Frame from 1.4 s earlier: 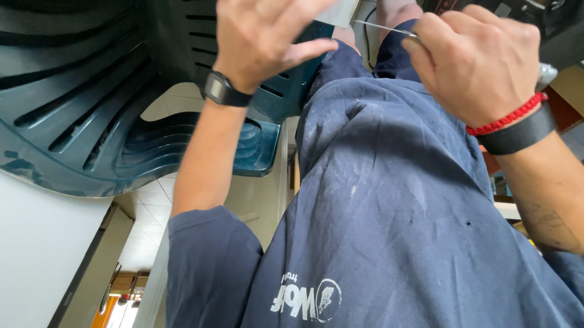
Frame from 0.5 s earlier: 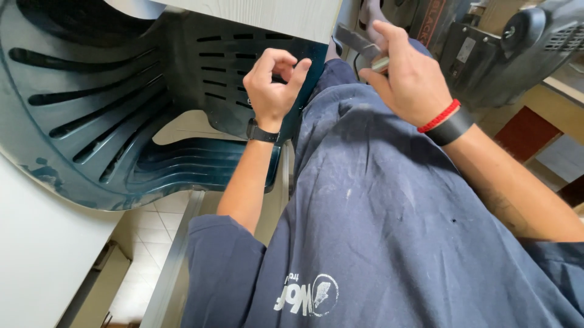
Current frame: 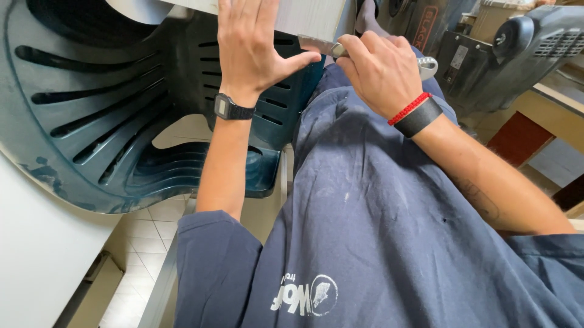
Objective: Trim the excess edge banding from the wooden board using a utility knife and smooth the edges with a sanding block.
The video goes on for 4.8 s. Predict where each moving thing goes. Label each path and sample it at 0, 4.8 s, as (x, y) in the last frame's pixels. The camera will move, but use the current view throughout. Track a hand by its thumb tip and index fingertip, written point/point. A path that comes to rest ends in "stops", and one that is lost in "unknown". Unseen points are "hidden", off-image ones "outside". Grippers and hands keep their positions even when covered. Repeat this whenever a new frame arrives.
utility knife: (356, 53) outside
right hand: (340, 55)/(346, 45) outside

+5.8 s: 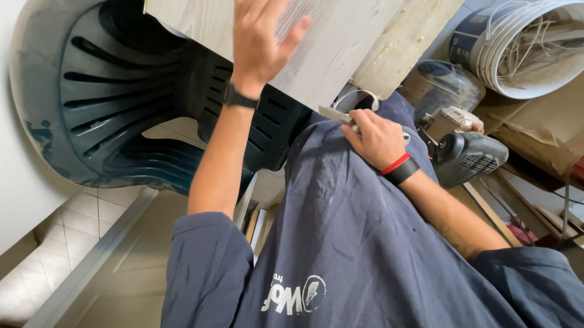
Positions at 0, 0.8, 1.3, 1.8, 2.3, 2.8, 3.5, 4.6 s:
utility knife: (358, 123) (343, 117) (361, 105) (362, 103) (372, 93) (374, 91) (389, 71) (400, 55)
left hand: (304, 24)/outside (292, 102)/(302, 95) (298, 99)/(310, 101) (293, 94)/(310, 99) (292, 94)/(309, 96) (292, 94)/(308, 100) (302, 92)/(293, 110) (370, 54)/outside
right hand: (343, 129)/(351, 117) (332, 120)/(340, 112) (345, 110)/(353, 101) (346, 109)/(353, 102) (355, 98)/(364, 93) (357, 96)/(367, 90) (372, 69)/(388, 71) (379, 56)/(400, 55)

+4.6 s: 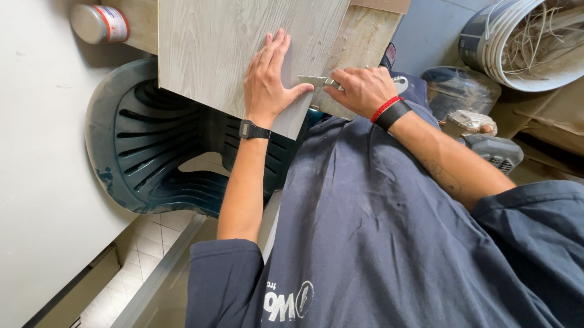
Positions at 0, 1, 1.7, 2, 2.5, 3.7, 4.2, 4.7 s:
utility knife: (343, 85) (348, 76) (355, 63) (357, 56) (364, 46) (371, 40) (365, 31) (377, 9)
left hand: (315, 89)/(286, 37) (322, 77)/(289, 38) (330, 61)/(289, 41) (333, 52)/(289, 44) (337, 40)/(290, 43) unknown
right hand: (325, 88)/(344, 84) (330, 80)/(348, 76) (337, 65)/(360, 67) (339, 59)/(361, 60) (345, 47)/(366, 51) (353, 42)/(363, 33) (342, 31)/(357, 24) (356, 11)/(371, 4)

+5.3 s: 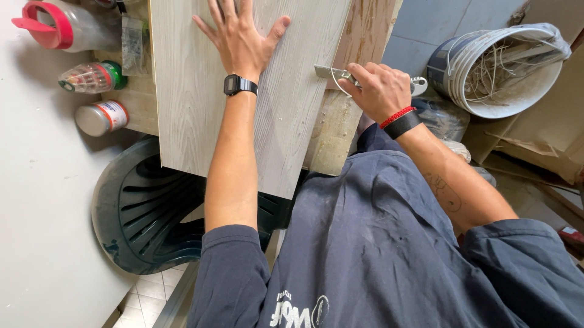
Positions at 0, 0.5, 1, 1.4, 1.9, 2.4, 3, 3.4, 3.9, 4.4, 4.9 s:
utility knife: (360, 77) (376, 38) outside outside outside outside outside outside outside (451, 35) (379, 94)
left hand: (289, 18)/outside (290, 18)/outside (290, 18)/outside (290, 19)/outside (289, 18)/outside (288, 17)/outside (288, 17)/outside (287, 19)/outside (284, 16)/outside (252, 37)/(226, 10) (238, 184)/(217, 192)
right hand: (339, 79)/(354, 74) (353, 37)/(371, 41) outside outside outside outside outside outside outside (443, 41)/(457, 37) (373, 105)/(378, 94)

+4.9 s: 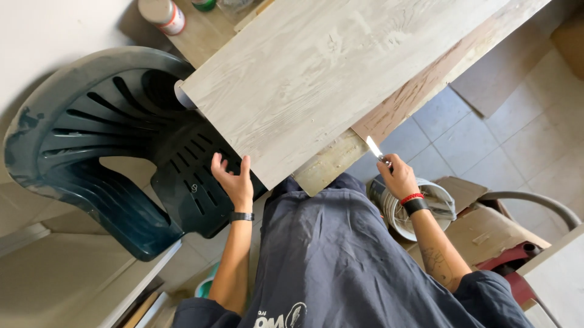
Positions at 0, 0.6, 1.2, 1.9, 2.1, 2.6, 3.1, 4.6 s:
utility knife: (384, 159) (353, 177) (351, 168) (241, 125) (195, 120) (184, 121) stops
grey wood-grain board: (328, 59) (348, 51) (345, 54) (358, 57) (357, 60) (361, 65) (362, 70) (355, 69)
left hand: (247, 157)/(217, 154) (259, 168)/(252, 162) (257, 168)/(250, 162) (226, 152)/(228, 148) (207, 137)/(207, 132) (206, 127)/(200, 119) (214, 130)/(207, 121) (203, 129)/(196, 116)
right hand: (378, 164)/(383, 160) (346, 183)/(353, 177) (344, 174)/(349, 168) (240, 133)/(238, 123) (194, 126)/(192, 117) (180, 124)/(181, 117) stops

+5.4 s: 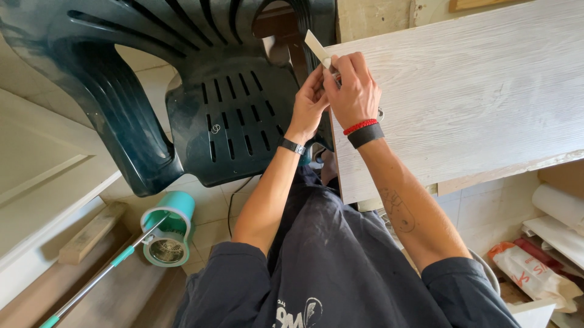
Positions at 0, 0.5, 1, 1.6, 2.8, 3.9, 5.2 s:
utility knife: (334, 71) (337, 72) (340, 70) (351, 67) (460, 41) (443, 52) (447, 52)
grey wood-grain board: (470, 96) (471, 97) (472, 97) (473, 97) (525, 96) (525, 95) (535, 93)
left hand: (335, 89)/(327, 62) (336, 89)/(326, 62) (336, 89)/(327, 63) (337, 88)/(329, 62) (343, 83)/(334, 59) (354, 81)/(331, 65) (357, 83)/(334, 63)
right hand: (328, 69)/(335, 65) (329, 68)/(337, 71) (335, 69)/(340, 71) (345, 66)/(350, 65) (456, 41)/(459, 41) (434, 48)/(440, 49) (441, 49)/(445, 50)

